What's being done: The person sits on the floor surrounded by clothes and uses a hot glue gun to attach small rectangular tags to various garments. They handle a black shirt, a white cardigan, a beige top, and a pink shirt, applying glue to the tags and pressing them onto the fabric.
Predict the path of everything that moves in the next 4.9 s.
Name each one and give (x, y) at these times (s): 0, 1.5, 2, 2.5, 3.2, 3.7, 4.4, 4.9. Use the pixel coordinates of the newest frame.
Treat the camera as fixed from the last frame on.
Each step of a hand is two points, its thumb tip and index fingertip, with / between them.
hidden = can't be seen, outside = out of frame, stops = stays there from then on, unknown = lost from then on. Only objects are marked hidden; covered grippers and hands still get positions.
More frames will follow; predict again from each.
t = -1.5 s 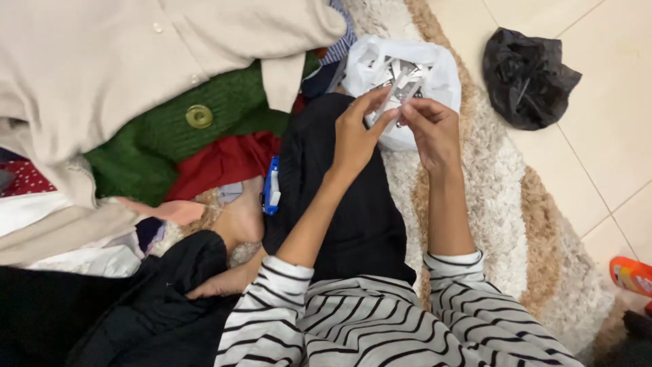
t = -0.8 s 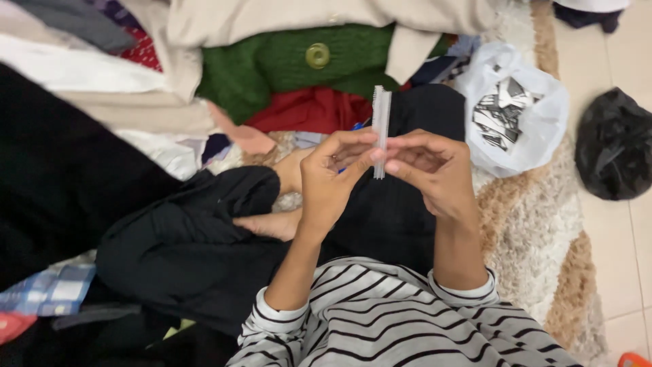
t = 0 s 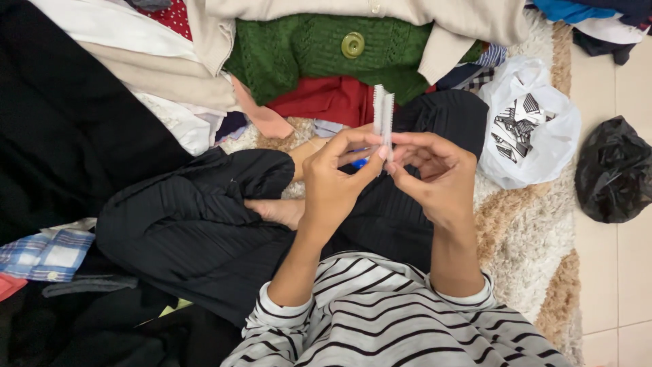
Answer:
blue tagging gun: (361, 161) (361, 161) (361, 161) (368, 141) (353, 131) (354, 151) (344, 155) (344, 154)
clear plastic fastener strip: (383, 126) (338, 128) (338, 118) (346, 116) (276, 112) (277, 116) (272, 141) (276, 130)
bunch of clear plastic fastener strips: (388, 129) (472, 111) (545, 130) hidden hidden hidden hidden hidden
left hand: (388, 149)/(379, 138) (327, 125)/(324, 123) (325, 119)/(326, 114) (326, 129)/(312, 110) (272, 128)/(268, 103) (278, 136)/(276, 121) (300, 149)/(285, 129) (304, 153)/(285, 146)
right hand: (383, 167)/(392, 136) (499, 131)/(507, 119) (538, 142)/(562, 126) (364, 142)/(373, 138) (369, 152)/(370, 123) (354, 179)/(347, 141) (326, 180)/(322, 147) (329, 179)/(334, 152)

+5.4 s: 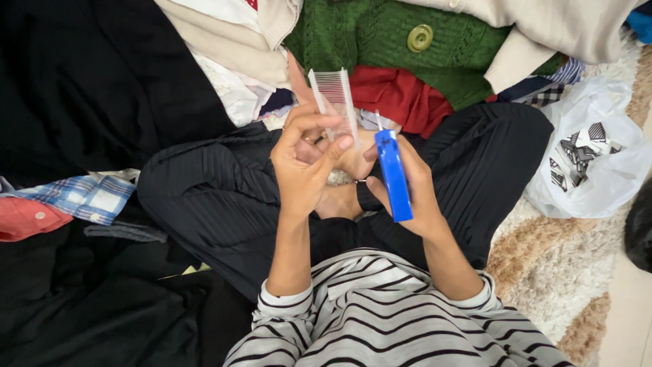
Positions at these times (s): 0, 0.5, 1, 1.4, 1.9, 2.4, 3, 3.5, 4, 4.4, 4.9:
blue tagging gun: (392, 175) (388, 181) (387, 178) (386, 177) (390, 175) (382, 175) (380, 176) (374, 182) (374, 187) (380, 178) (450, 141)
clear plastic fastener strip: (334, 107) (334, 116) (342, 120) (343, 124) (345, 144) (328, 160) (330, 166) (315, 176) (313, 187) (327, 172) (444, 94)
left hand: (350, 136)/(335, 119) (353, 143)/(327, 129) (363, 142)/(341, 133) (364, 143)/(342, 137) (369, 147)/(302, 104) (371, 151)/(361, 141) (375, 151)/(365, 139) (380, 168)/(362, 157) (378, 168)/(374, 165) (378, 152)/(382, 155) (365, 134)/(359, 117)
right hand: (365, 176)/(371, 151) (369, 172)/(365, 172) (372, 167)/(370, 168) (372, 168)/(369, 169) (379, 164)/(380, 164) (374, 162)/(376, 154) (378, 175)/(379, 159) (381, 164)/(380, 159) (389, 158)/(380, 160) (384, 166)/(385, 159) (428, 148)/(435, 139)

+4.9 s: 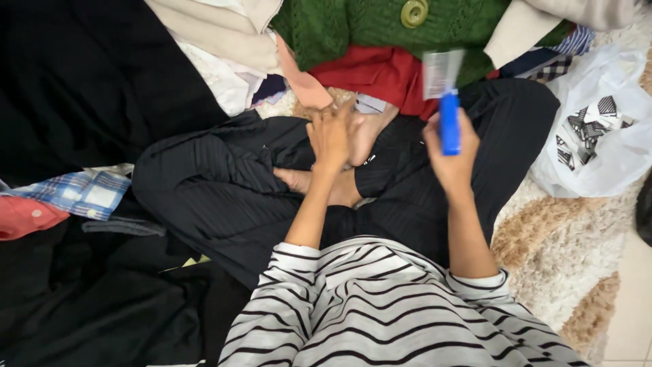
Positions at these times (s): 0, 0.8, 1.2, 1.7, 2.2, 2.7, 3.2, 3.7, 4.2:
blue tagging gun: (449, 122) (370, 137) (362, 140) stops
clear plastic fastener strip: (442, 73) (357, 97) stops
black shirt: (87, 82) (87, 82) (87, 82) (87, 82) (87, 82) outside (36, 152) (182, 215) outside
left hand: (360, 119)/(353, 101) (364, 140)/(365, 130) (402, 147)/(411, 134) (370, 135)/(376, 126) (157, 151)/(145, 138) (188, 153)/(186, 151) (77, 207)/(95, 173) (88, 217)/(133, 190) (17, 192)/outside
right hand: (425, 131)/(432, 121) (385, 129)/(387, 115) (510, 133)/(511, 134) (452, 135)/(454, 124) (242, 124)/(231, 99) (143, 88)/(155, 83) (222, 41)/(217, 39) (349, 176)/(343, 158) (339, 124)/(336, 86)

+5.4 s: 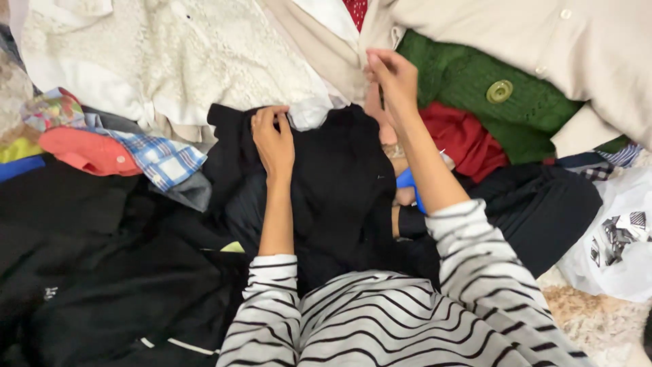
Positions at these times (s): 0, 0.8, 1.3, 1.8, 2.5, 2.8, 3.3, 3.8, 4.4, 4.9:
black shirt: (311, 183) (311, 183) (297, 178) (291, 160) (301, 181) (303, 181) (309, 183) (313, 183) (308, 180) (278, 170)
left hand: (279, 116)/(285, 111) (282, 121)/(289, 114) (287, 121)/(293, 121) (299, 121)/(302, 114) (341, 138)/(333, 129) (331, 131)/(324, 123) (336, 129)/(327, 122) (330, 128)/(319, 120) (340, 118)/(333, 117) (341, 118)/(337, 110)
right hand: (370, 55)/(367, 50) (362, 35)/(363, 32) (613, 182)/(614, 184) outside (415, 192)/(438, 159) (387, 171)/(390, 165) (382, 191)/(386, 191) outside (411, 185)/(431, 141) (560, 173)/(573, 163)

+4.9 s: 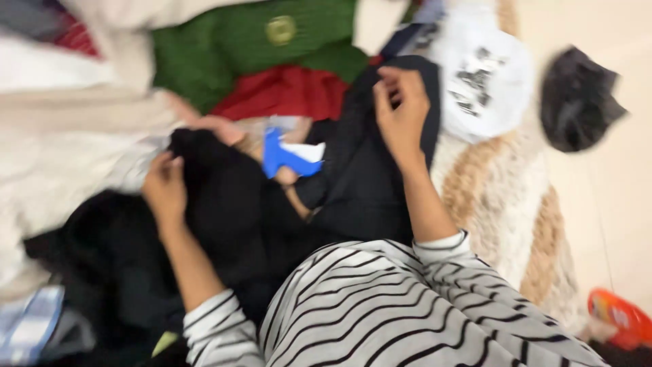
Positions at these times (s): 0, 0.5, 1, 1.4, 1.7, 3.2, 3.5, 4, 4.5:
blue tagging gun: (288, 156) (288, 156) (288, 156) (288, 156) (288, 156) (273, 154) (255, 176) (240, 189) (240, 187)
clear plastic fastener strip: (263, 124) (263, 124) (263, 124) (263, 124) hidden (253, 131) (206, 156) (197, 153) (199, 150)
black shirt: (183, 229) (182, 227) (187, 226) (191, 222) (182, 232) (182, 238) (181, 236) (177, 241) (178, 240)
black-and-white striped tag: hidden (481, 62) (483, 70) (380, 54) (256, 115) (209, 188) stops
left hand: (177, 159)/(169, 153) (173, 163)/(166, 157) (173, 162)/(168, 157) (179, 156)/(170, 147) (183, 170)/(160, 152) (187, 190)/(164, 174) stops
right hand: (380, 83)/(380, 70) (466, 64)/(466, 76) (490, 82)/(491, 84) (379, 84)/(388, 74) (259, 142)/(259, 123) (276, 179)/(262, 136) (229, 196)/(231, 145) (210, 213)/(202, 208) (213, 212)/(198, 199)

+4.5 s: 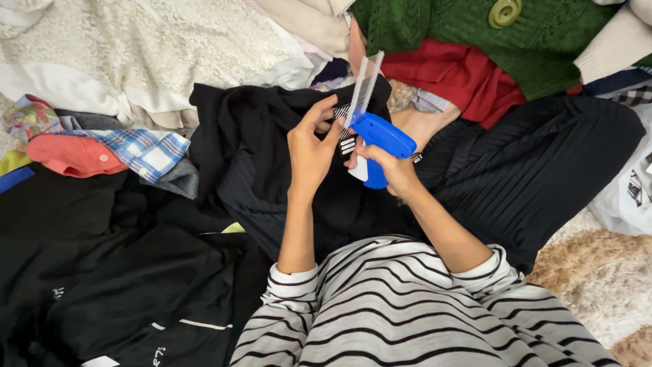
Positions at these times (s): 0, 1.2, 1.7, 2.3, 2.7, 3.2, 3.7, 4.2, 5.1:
blue tagging gun: (380, 143) (378, 143) (396, 146) (398, 145) (434, 116) (436, 120) (436, 120) hidden hidden
clear plastic fastener strip: (364, 90) (356, 90) (393, 93) (392, 97) (428, 76) (430, 70) stops
black shirt: (301, 158) (302, 159) (302, 155) (305, 157) (310, 154) (313, 150) (312, 153) (393, 127) (399, 156)
black-and-white striped tag: (344, 129) (345, 138) (338, 120) (351, 137) (344, 117) (332, 82) (332, 87) (453, 64) (481, 35)
left hand: (341, 121)/(337, 96) (344, 128)/(348, 100) (331, 113)/(324, 81) (335, 109)/(305, 68) (333, 115)/(312, 76) (259, 132)/(258, 137) (291, 141)/(280, 129) (253, 132)/(244, 114) (286, 179)/(284, 178)
right hand: (354, 152)/(346, 133) (343, 140)/(353, 147) (362, 144)/(372, 146) (365, 142)/(380, 138) (428, 140)/(451, 116) (397, 144)/(406, 151) (376, 136)/(376, 131) (585, 113)/(570, 87) (546, 165)/(561, 158)

